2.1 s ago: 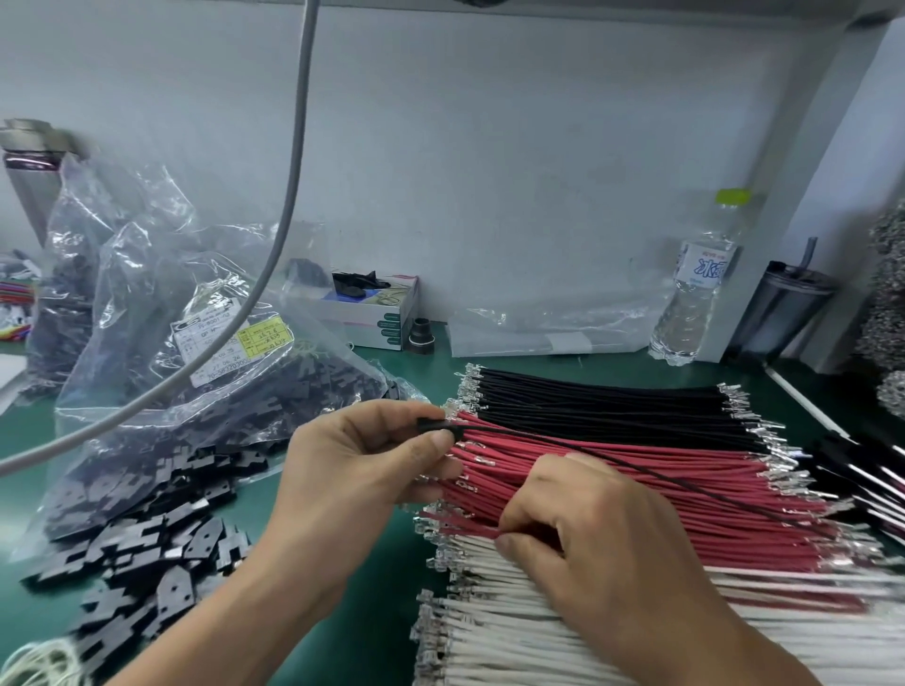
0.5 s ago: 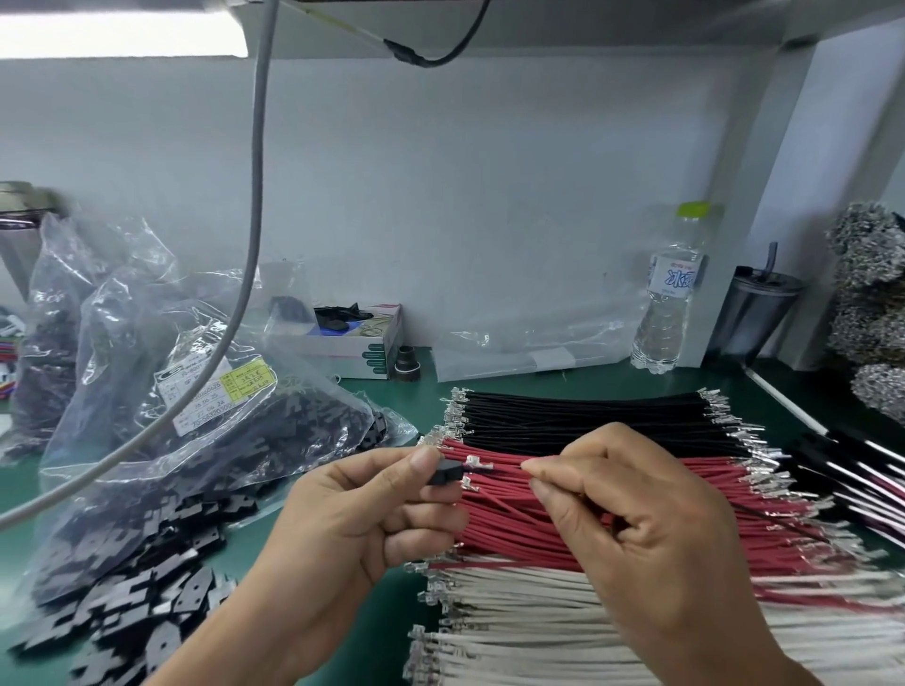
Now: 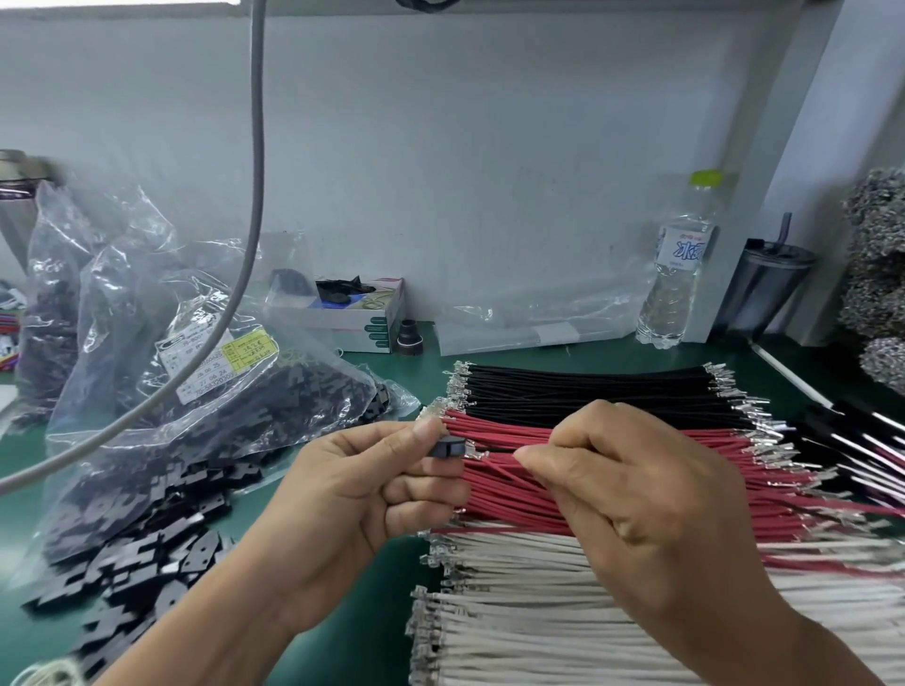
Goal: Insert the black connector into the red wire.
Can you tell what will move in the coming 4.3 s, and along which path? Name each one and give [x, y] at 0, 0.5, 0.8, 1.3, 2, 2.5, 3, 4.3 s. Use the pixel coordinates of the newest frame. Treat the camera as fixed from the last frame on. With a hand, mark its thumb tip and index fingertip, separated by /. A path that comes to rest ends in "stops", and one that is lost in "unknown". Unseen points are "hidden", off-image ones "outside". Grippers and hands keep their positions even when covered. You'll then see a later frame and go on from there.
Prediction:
black connector with black wire: [447, 447] [466, 448] [461, 477] [447, 461] [437, 445] [444, 447] [447, 448] [454, 468]
red wire: [707, 488] [734, 540] [715, 549] [683, 537] [716, 536] [646, 495] [575, 473] [695, 516]
white wire: hidden hidden hidden hidden [667, 537] [784, 347] [784, 440] [713, 525]
left hand: [440, 434]/[455, 447] [483, 481]/[476, 426] [471, 504]/[467, 465] [460, 485]/[458, 447] [451, 472]/[445, 430] [456, 467]/[450, 432] [460, 472]/[454, 433] [468, 499]/[462, 457]
right hand: [541, 459]/[526, 452] [533, 464]/[523, 472] [512, 482]/[511, 493] [499, 577]/[516, 572] [523, 486]/[520, 490] [782, 183]/[727, 172] [527, 440]/[514, 439] [518, 457]/[520, 469]

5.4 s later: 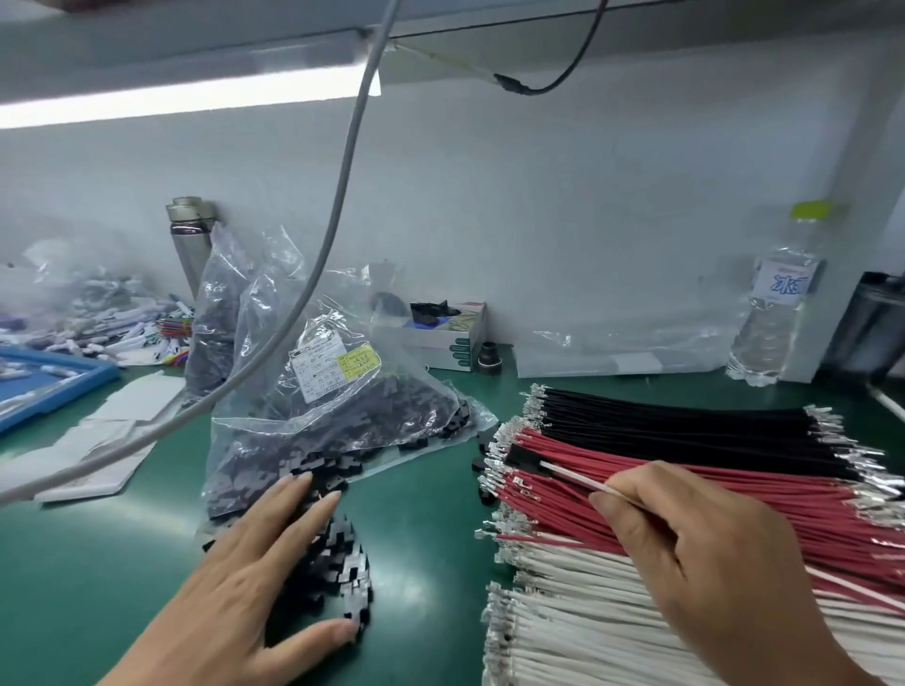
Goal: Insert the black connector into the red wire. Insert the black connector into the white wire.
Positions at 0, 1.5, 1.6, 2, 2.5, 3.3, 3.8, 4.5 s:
white wire: [707, 528] hidden outside hidden hidden hidden hidden hidden
black connector: hidden hidden hidden hidden [448, 448] [494, 442] [504, 455] [500, 461]
black wire: hidden hidden hidden hidden hidden [709, 470] [723, 493] [728, 496]
left hand: [350, 630]/[337, 489] [434, 490]/[435, 474] [423, 503]/[426, 487] [402, 503]/[448, 482] [484, 447]/[458, 448] [508, 472]/[500, 434] [516, 486]/[514, 448] [517, 491]/[514, 453]

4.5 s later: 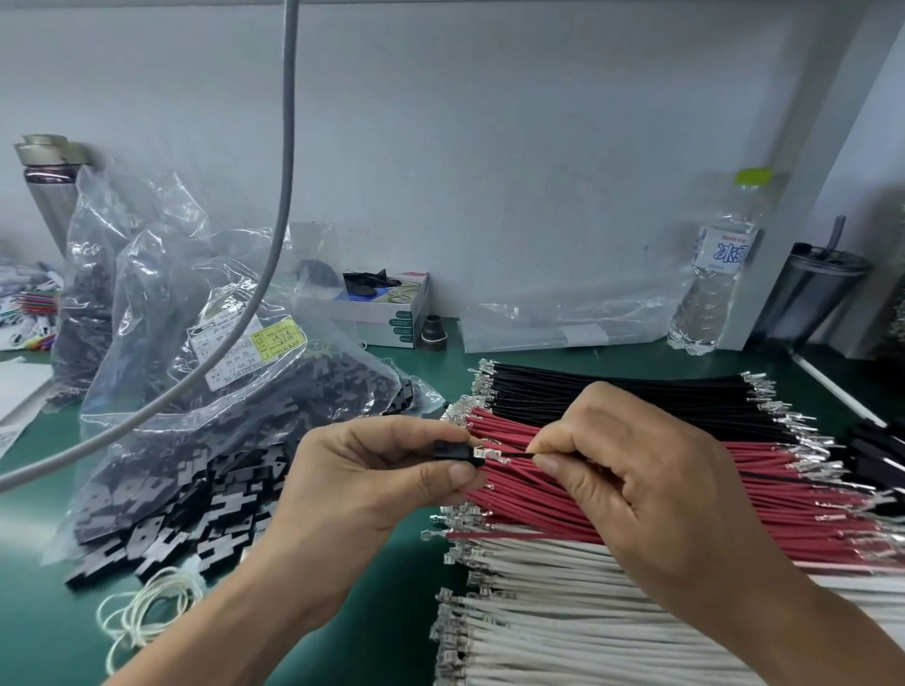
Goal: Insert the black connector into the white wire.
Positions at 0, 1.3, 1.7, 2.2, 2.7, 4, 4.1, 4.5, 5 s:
black connector: [452, 451] [431, 420] [442, 424] [473, 454] [465, 456] [474, 476] [479, 481] [461, 460] [454, 452]
black wire: [707, 478] [672, 433] [675, 438] [710, 475] [707, 481] [728, 529] [736, 529] [703, 514] [711, 505]
red wire: hidden hidden [691, 482] [726, 509] [723, 517] [729, 553] [737, 552] [703, 532] [711, 524]
left hand: [473, 487]/[468, 440] [445, 437]/[439, 414] [445, 434]/[445, 396] [464, 448]/[478, 446] [468, 446]/[474, 446] [488, 499]/[492, 469] [494, 501]/[499, 474] [473, 475]/[480, 454] [467, 476]/[468, 448]
right hand: [538, 445]/[534, 456] [511, 485]/[518, 475] [543, 442]/[533, 453] [543, 455]/[540, 459] [539, 458]/[537, 468] [521, 475]/[536, 497] [531, 476]/[540, 495] [500, 599]/[529, 587] [544, 474]/[546, 495]

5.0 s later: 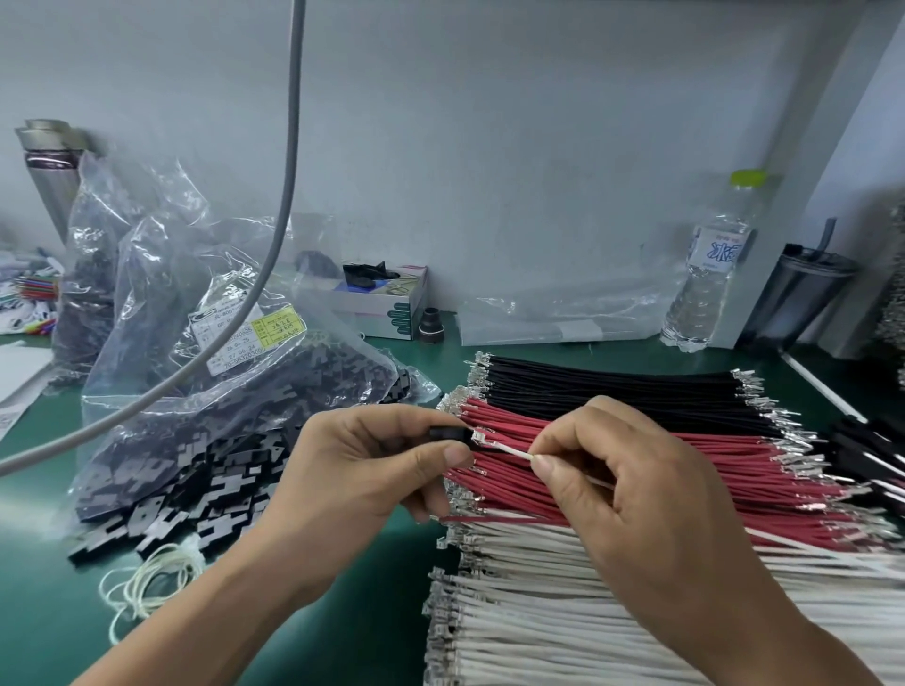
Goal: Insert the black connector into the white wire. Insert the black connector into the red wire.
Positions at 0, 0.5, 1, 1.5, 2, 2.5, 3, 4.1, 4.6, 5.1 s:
black connector: [450, 436] [452, 435] [463, 455] [462, 458] [428, 409] hidden hidden hidden hidden hidden
black wire: [693, 488] [697, 490] [707, 499] [708, 506] [673, 470] hidden hidden hidden hidden hidden
red wire: [693, 506] [697, 509] [707, 516] [709, 516] [673, 477] hidden hidden hidden hidden hidden
white wire: [693, 512] [697, 507] [714, 513] [709, 532] [673, 480] hidden hidden hidden hidden hidden
black connector: hidden hidden hidden hidden hidden hidden hidden [401, 397] [405, 406] [436, 437]
black wire: hidden hidden hidden hidden hidden hidden hidden [653, 364] [756, 234] [692, 478]
left hand: [461, 458]/[463, 434] [462, 460]/[468, 434] [475, 477]/[481, 450] [482, 473]/[478, 452] [434, 425]/[441, 405] unknown
right hand: [535, 459]/[537, 478] [539, 454]/[540, 478] [544, 454]/[547, 472] [522, 452]/[523, 469] [549, 440]/[561, 452] unknown

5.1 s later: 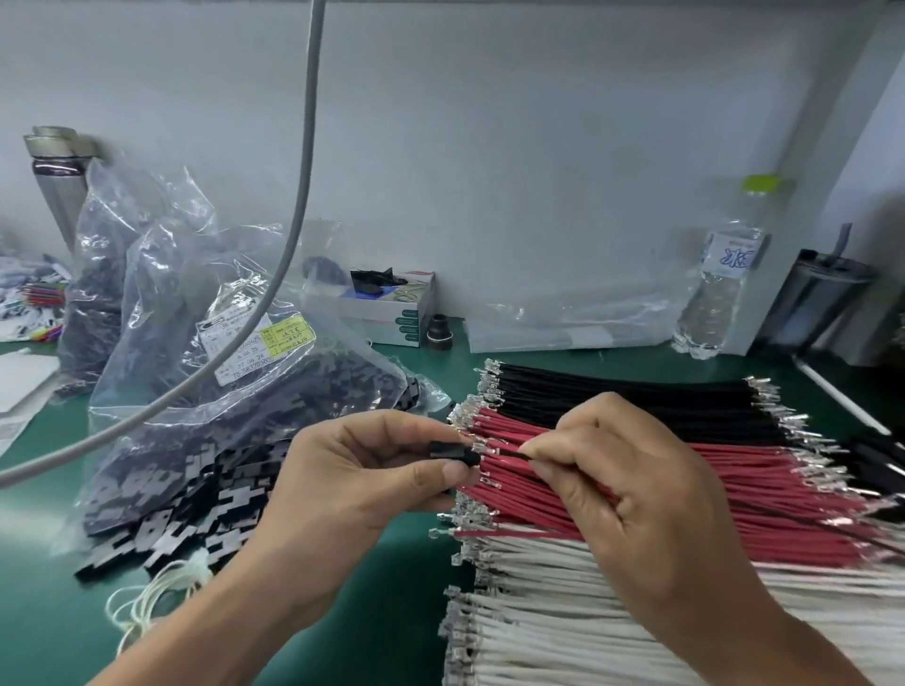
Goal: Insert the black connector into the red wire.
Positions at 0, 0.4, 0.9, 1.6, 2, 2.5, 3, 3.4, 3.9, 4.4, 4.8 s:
black connector: [452, 453] [456, 463] [469, 485] [459, 424] [454, 425] [501, 475] [486, 485] [480, 486] [481, 493] [481, 503] [480, 505]
black wire: [721, 498] [726, 495] [720, 509] [732, 503] [711, 486] [782, 552] [749, 548] [749, 551] [756, 562] [766, 572] [761, 579]
red wire: hidden hidden hidden hidden [706, 520] [817, 590] [797, 600] [794, 591] [789, 590] [785, 554] [779, 591]
left hand: [464, 481]/[459, 444] [470, 492]/[467, 453] [481, 514]/[477, 469] [473, 443]/[473, 430] [472, 449]/[459, 415] [492, 489]/[500, 464] [476, 483]/[492, 478] [470, 482]/[491, 480] [473, 484]/[493, 485] [480, 488]/[491, 495] [476, 484]/[490, 500]
right hand: [536, 453]/[527, 449] [535, 458]/[527, 455] [513, 479]/[510, 474] [539, 486]/[534, 476] [514, 482]/[510, 468] [582, 495]/[564, 472] [572, 506]/[557, 490] [563, 507]/[546, 490] [569, 507]/[554, 490] [585, 518]/[556, 515] [543, 512]/[527, 491]

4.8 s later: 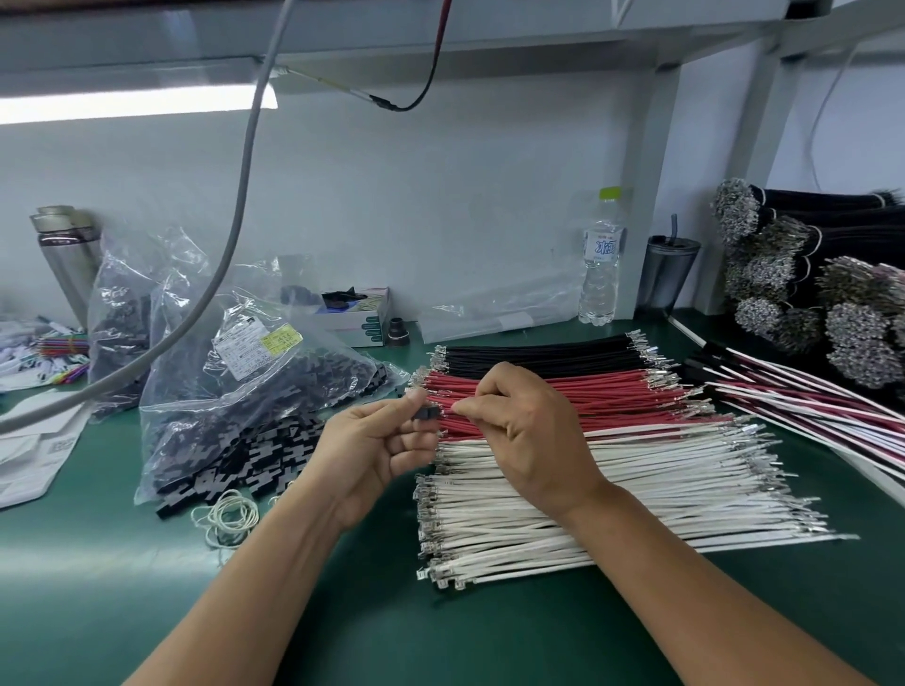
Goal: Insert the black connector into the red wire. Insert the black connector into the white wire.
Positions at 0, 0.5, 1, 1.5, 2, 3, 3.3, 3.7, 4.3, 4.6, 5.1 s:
black connector: [427, 412] [429, 418] [434, 412] [431, 414] [431, 412] [435, 424] [434, 416] [471, 242] [713, 356] hidden hidden
black wire: [587, 419] [590, 426] [585, 417] [587, 418] [588, 418] [595, 427] [601, 424] [635, 314] [827, 395] hidden hidden
red wire: [594, 421] [597, 433] [593, 423] [594, 426] [595, 426] [598, 434] [604, 432] [635, 317] [827, 395] hidden hidden
white wire: hidden hidden hidden [602, 463] [609, 448] [601, 451] [606, 443] [643, 306] [827, 385] hidden hidden
left hand: [422, 398]/[433, 410] [440, 429]/[442, 420] [444, 425]/[444, 420] [441, 428]/[439, 411] [440, 430]/[439, 413] [450, 437]/[449, 425] [443, 432]/[446, 418] [404, 393]/[404, 372] [351, 417]/[346, 420] [362, 418]/[362, 425] [377, 425]/[375, 414]
right hand: [465, 408]/[454, 398] [465, 418]/[466, 421] [468, 447]/[480, 437] [479, 457]/[483, 461] [492, 423]/[483, 421] [469, 428]/[472, 428] [470, 415]/[474, 419] [571, 284]/[565, 285] [843, 402]/[846, 407] [586, 354]/[570, 349] [493, 365]/[482, 364]

